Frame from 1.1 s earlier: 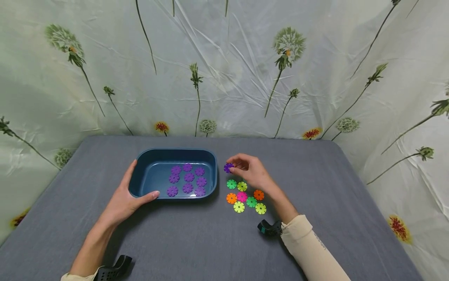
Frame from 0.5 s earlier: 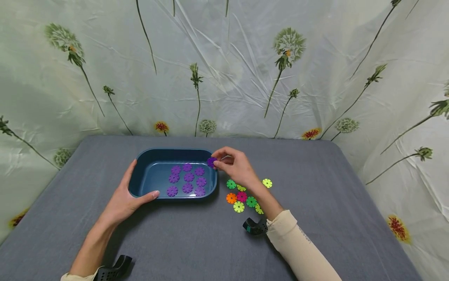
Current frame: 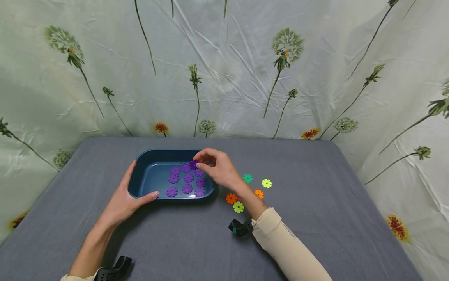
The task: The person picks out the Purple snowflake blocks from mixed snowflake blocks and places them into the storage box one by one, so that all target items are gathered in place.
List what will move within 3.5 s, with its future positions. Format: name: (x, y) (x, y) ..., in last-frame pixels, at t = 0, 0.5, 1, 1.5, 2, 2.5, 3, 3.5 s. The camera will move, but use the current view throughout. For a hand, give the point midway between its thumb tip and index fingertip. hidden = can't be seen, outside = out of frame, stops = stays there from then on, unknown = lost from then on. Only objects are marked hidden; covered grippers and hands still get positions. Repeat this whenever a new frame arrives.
purple snowflake block: (194, 165) (186, 167) (180, 167) (170, 173) (165, 177) stops
right hand: (192, 164) (184, 167) (178, 166) (169, 172) (162, 175) (159, 175) (172, 170) unknown

